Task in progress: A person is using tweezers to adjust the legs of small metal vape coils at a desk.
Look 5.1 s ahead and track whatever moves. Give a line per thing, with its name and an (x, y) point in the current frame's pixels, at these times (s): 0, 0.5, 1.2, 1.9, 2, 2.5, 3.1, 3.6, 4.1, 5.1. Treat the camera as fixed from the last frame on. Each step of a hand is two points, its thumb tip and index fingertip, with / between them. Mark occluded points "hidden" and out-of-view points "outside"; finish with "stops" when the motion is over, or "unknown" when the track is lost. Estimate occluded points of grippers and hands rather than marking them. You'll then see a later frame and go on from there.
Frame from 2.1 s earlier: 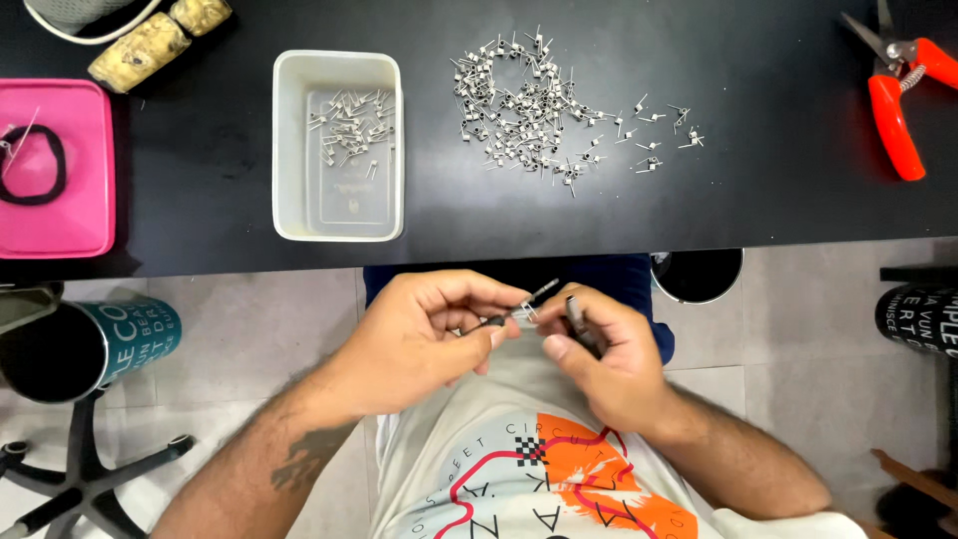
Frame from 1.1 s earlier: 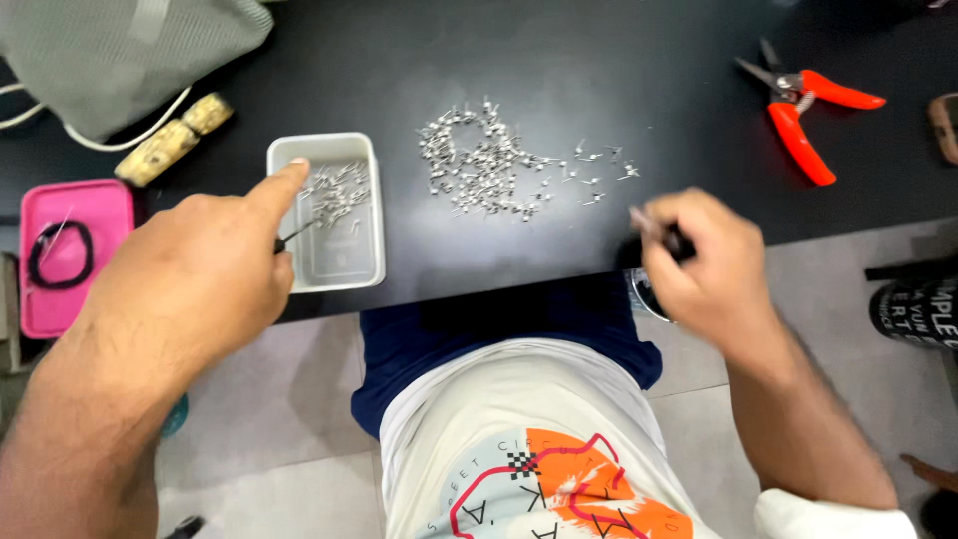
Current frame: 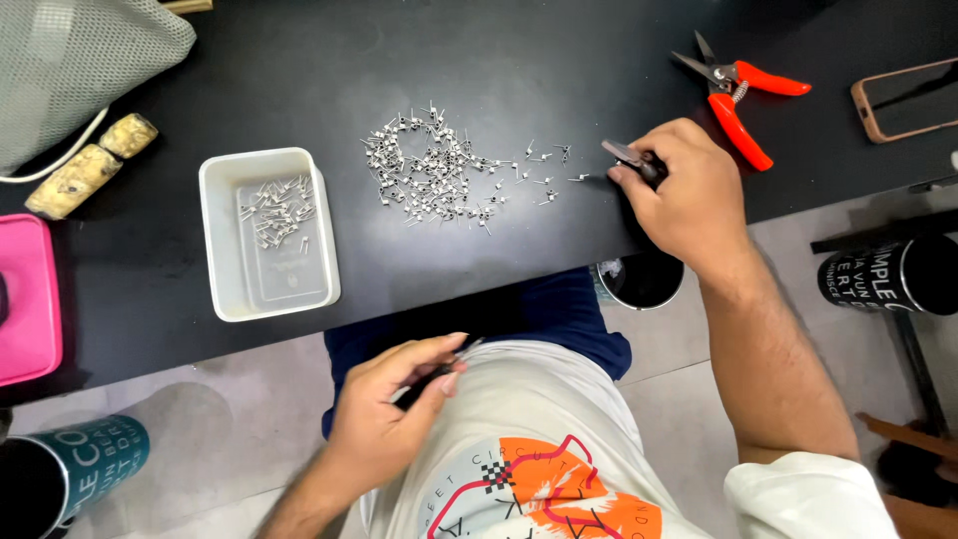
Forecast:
black-handled needle-nose pliers: (636, 160) (617, 280) (518, 335) (493, 342) (493, 343) (496, 359) (493, 356) (512, 333) (531, 323) (500, 346)
thin black-handled coil rod tool: (434, 376) (480, 368) (450, 394) (447, 373) (449, 374) (439, 372) (443, 393) (460, 377) (454, 383) (442, 356)
small metal vape coil: (615, 165) (535, 321) (489, 362) (451, 347) (453, 347) (453, 362) (465, 358) (476, 355) (486, 353) (447, 349)
left hand: (449, 378)/(460, 340) (489, 364)/(507, 341) (478, 392)/(480, 359) (451, 377)/(453, 343) (454, 378)/(455, 347) (439, 342)/(443, 400) (434, 361)/(470, 391) (475, 389)/(482, 353) (470, 388)/(487, 357) (447, 376)/(441, 350)
right hand: (619, 170)/(628, 158) (548, 320)/(559, 292) (493, 378)/(487, 326) (492, 345)/(489, 348) (491, 346)/(488, 347) (485, 365)/(497, 366) (486, 364)/(487, 364) (479, 346)/(475, 347) (493, 345)/(495, 345) (488, 354)/(494, 355)

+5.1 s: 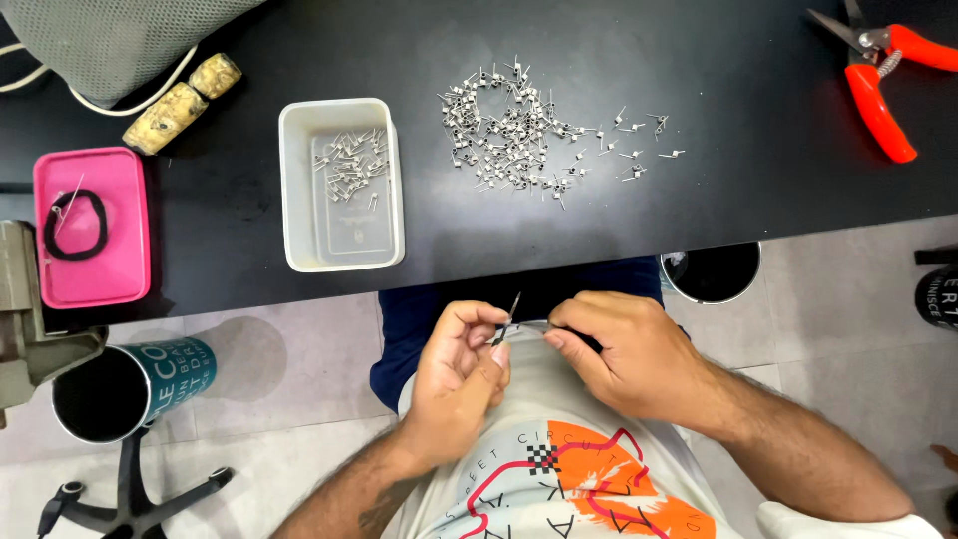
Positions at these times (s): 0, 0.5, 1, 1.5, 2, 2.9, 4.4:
black-handled needle-nose pliers: (566, 328) (563, 351) (567, 355) (565, 382) (565, 391) (580, 387) (571, 382)
thin black-handled coil rod tool: (501, 329) (487, 356) (532, 396) hidden hidden hidden (529, 409)
small metal vape coil: (509, 323) (506, 342) (530, 374) (533, 412) (532, 421) (540, 411) (532, 411)
left hand: (505, 350)/(502, 324) (493, 318)/(486, 383) (534, 388)/(533, 371) (525, 424)/(521, 410) (530, 426)/(516, 418) (539, 420)/(526, 417) (530, 417)/(526, 401)
right hand: (552, 334)/(557, 336) (540, 354)/(554, 354) (569, 367)/(573, 343) (567, 397)/(570, 366) (560, 409)/(566, 369) (584, 403)/(581, 370) (574, 398)/(577, 364)

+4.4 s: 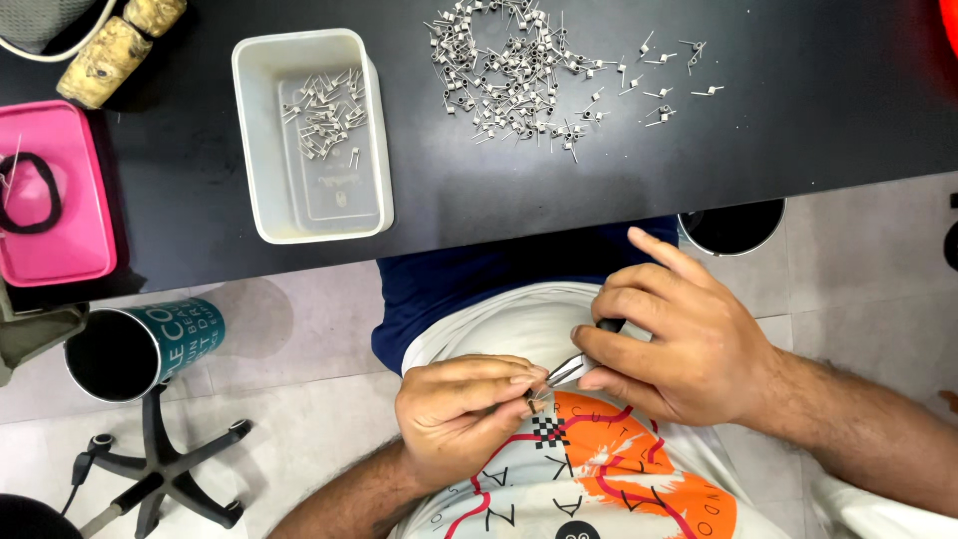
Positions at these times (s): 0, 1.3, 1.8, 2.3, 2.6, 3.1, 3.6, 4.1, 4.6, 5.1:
black-handled needle-nose pliers: (578, 364) (578, 378) (574, 366) (574, 371) (568, 325) (604, 272) (575, 277) (570, 268) (566, 279) (558, 305)
thin black-handled coil rod tool: (531, 392) (518, 368) (516, 366) (516, 364) (520, 336) (527, 287) (520, 287) (506, 275) (516, 277) (475, 321)
small metal vape coil: (534, 395) (540, 406) (533, 400) (535, 399) (537, 350) (540, 270) (535, 272) (515, 256) (528, 262) (505, 310)
left hand: (532, 400)/(528, 384) (536, 407)/(532, 402) (532, 404)/(526, 395) (534, 401)/(524, 398) (532, 355)/(527, 352) (531, 314)/(537, 262) (526, 307)/(533, 265) (513, 292)/(511, 249) (526, 295)/(524, 254) (489, 335)/(517, 300)
right hand: (580, 383)/(584, 343) (563, 402)/(585, 353) (576, 385)/(583, 344) (557, 397)/(575, 348) (561, 349)/(577, 306) (601, 278)/(592, 259) (576, 287)/(585, 258) (564, 277)/(577, 245) (554, 288)/(561, 259) (507, 321)/(514, 322)

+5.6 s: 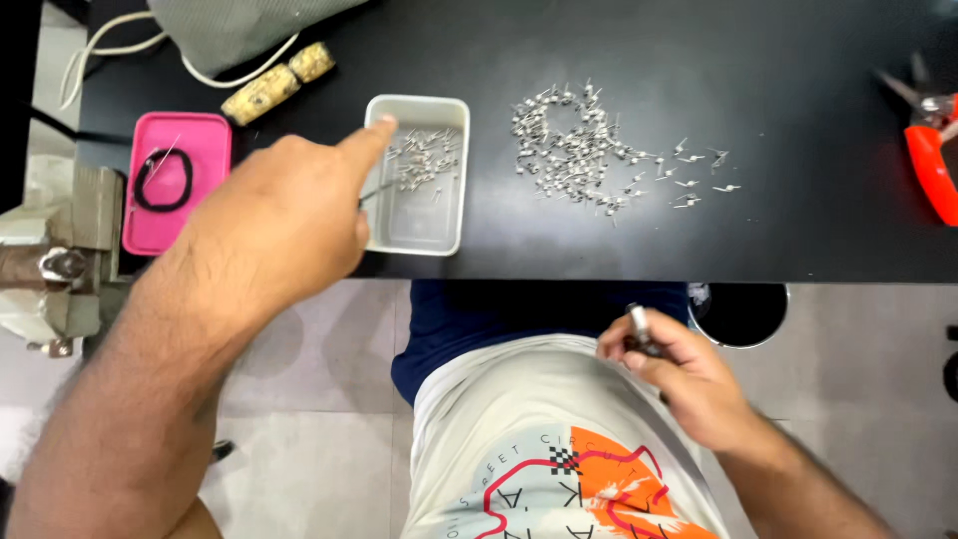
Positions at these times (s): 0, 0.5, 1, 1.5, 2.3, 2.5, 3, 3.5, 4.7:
black-handled needle-nose pliers: (642, 334) (764, 190) (729, 327) (699, 313) (613, 337) (611, 337) (605, 360) (606, 361) (639, 347)
thin black-handled coil rod tool: (371, 193) (469, 306) (589, 344) (570, 349) (545, 351) (547, 353) (523, 359) (542, 389) (545, 383)
small metal vape coil: (728, 187) (736, 187) (641, 324) (616, 326) (560, 323) (561, 326) hidden hidden (571, 348)
left hand: (344, 215)/(383, 121) (502, 312)/(524, 259) (609, 348)/(630, 329) (587, 354)/(609, 331) (549, 357)/(561, 319) (555, 354)/(563, 324) (537, 326)/(518, 378) (556, 341)/(547, 423) (555, 388)/(569, 349)
right hand: (627, 358)/(609, 347) (743, 195)/(752, 180) (653, 326)/(666, 318) (628, 320)/(641, 309) (610, 335)/(591, 339) (604, 338)/(603, 341) (585, 362)/(605, 369) (604, 368)/(594, 361) (617, 371)/(595, 320)

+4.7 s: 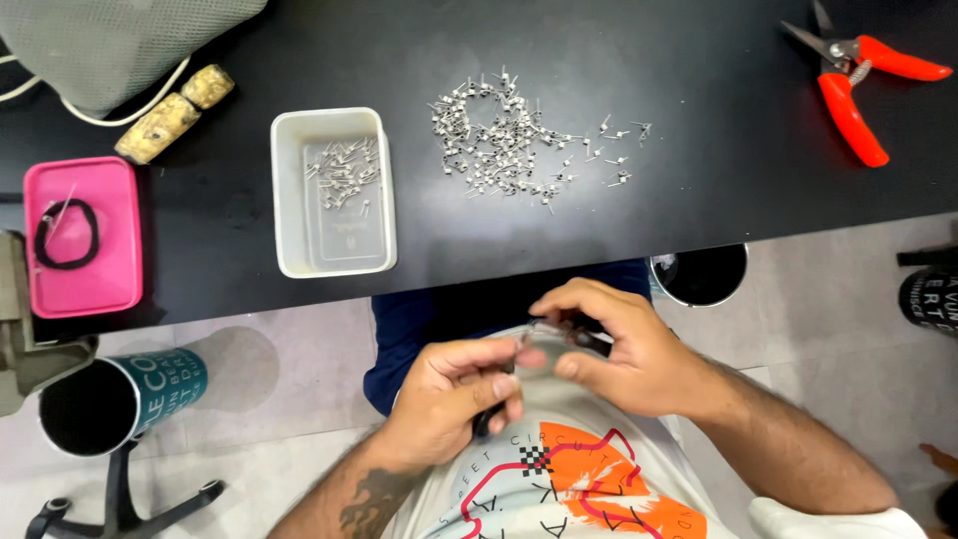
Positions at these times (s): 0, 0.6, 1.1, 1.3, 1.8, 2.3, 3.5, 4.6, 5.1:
black-handled needle-nose pliers: (581, 334) (559, 324) (547, 332) (555, 346) (554, 357) (570, 400) (590, 393) (575, 401) (573, 389)
thin black-handled coil rod tool: (501, 382) (495, 360) (488, 338) (483, 352) (526, 400) hidden hidden hidden (531, 422)
small metal vape coil: (522, 343) (510, 317) (498, 327) (500, 337) (516, 375) (538, 433) (546, 418) (542, 425) (536, 417)
left hand: (512, 385)/(521, 344) (504, 357)/(508, 321) (479, 311)/(493, 357) (485, 316)/(486, 371) (522, 387)/(510, 367) (530, 449)/(527, 431) (537, 424)/(532, 424) (533, 427)/(536, 421) (531, 426)/(528, 405)
right hand: (560, 363)/(538, 312) (545, 327)/(547, 322) (530, 334)/(534, 339) (537, 350)/(550, 352) (560, 367)/(564, 346) (570, 416)/(574, 384) (593, 409)/(588, 375) (575, 415)/(576, 384) (573, 405)/(572, 372)

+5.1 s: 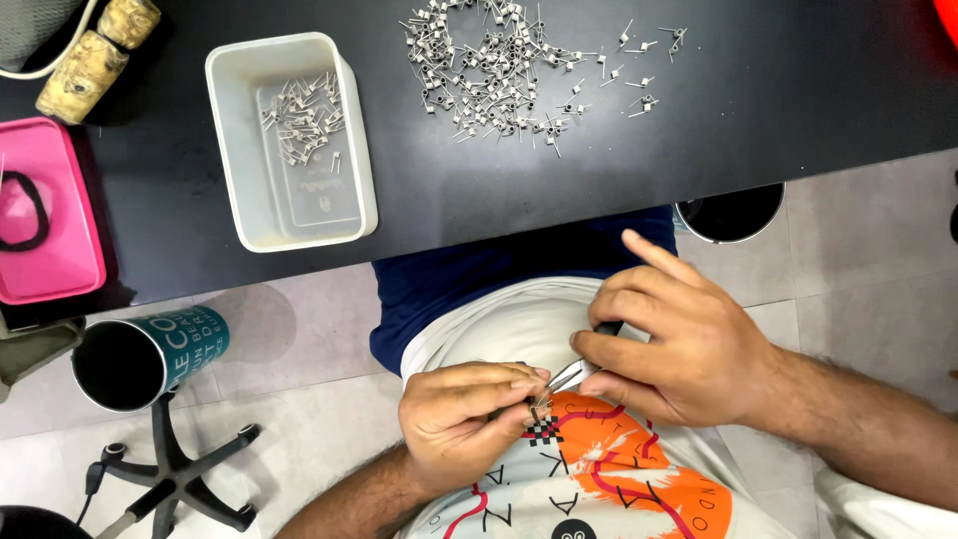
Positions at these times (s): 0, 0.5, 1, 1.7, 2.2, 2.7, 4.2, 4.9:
black-handled needle-nose pliers: (581, 368) (577, 387) (581, 378) (578, 380) (577, 376) (622, 318) (573, 269) (572, 274)
thin black-handled coil rod tool: (534, 404) (519, 369) (518, 366) (516, 364) (516, 364) hidden (508, 277) (509, 274)
small metal vape coil: (539, 400) (539, 414) (539, 411) (539, 408) (538, 403) (572, 308) (519, 255) (526, 254)
left hand: (535, 407)/(530, 387) (540, 415)/(530, 412) (535, 414)/(533, 400) (531, 406)/(532, 403) (536, 404)/(528, 401) (561, 324)/(556, 312) (518, 296)/(515, 250) (518, 294)/(520, 252)
right hand: (580, 389)/(580, 347) (567, 402)/(584, 360) (578, 400)/(588, 350) (570, 400)/(586, 352) (563, 394)/(583, 352) (577, 337)/(581, 309) (568, 279)/(583, 245) (557, 278)/(566, 260)

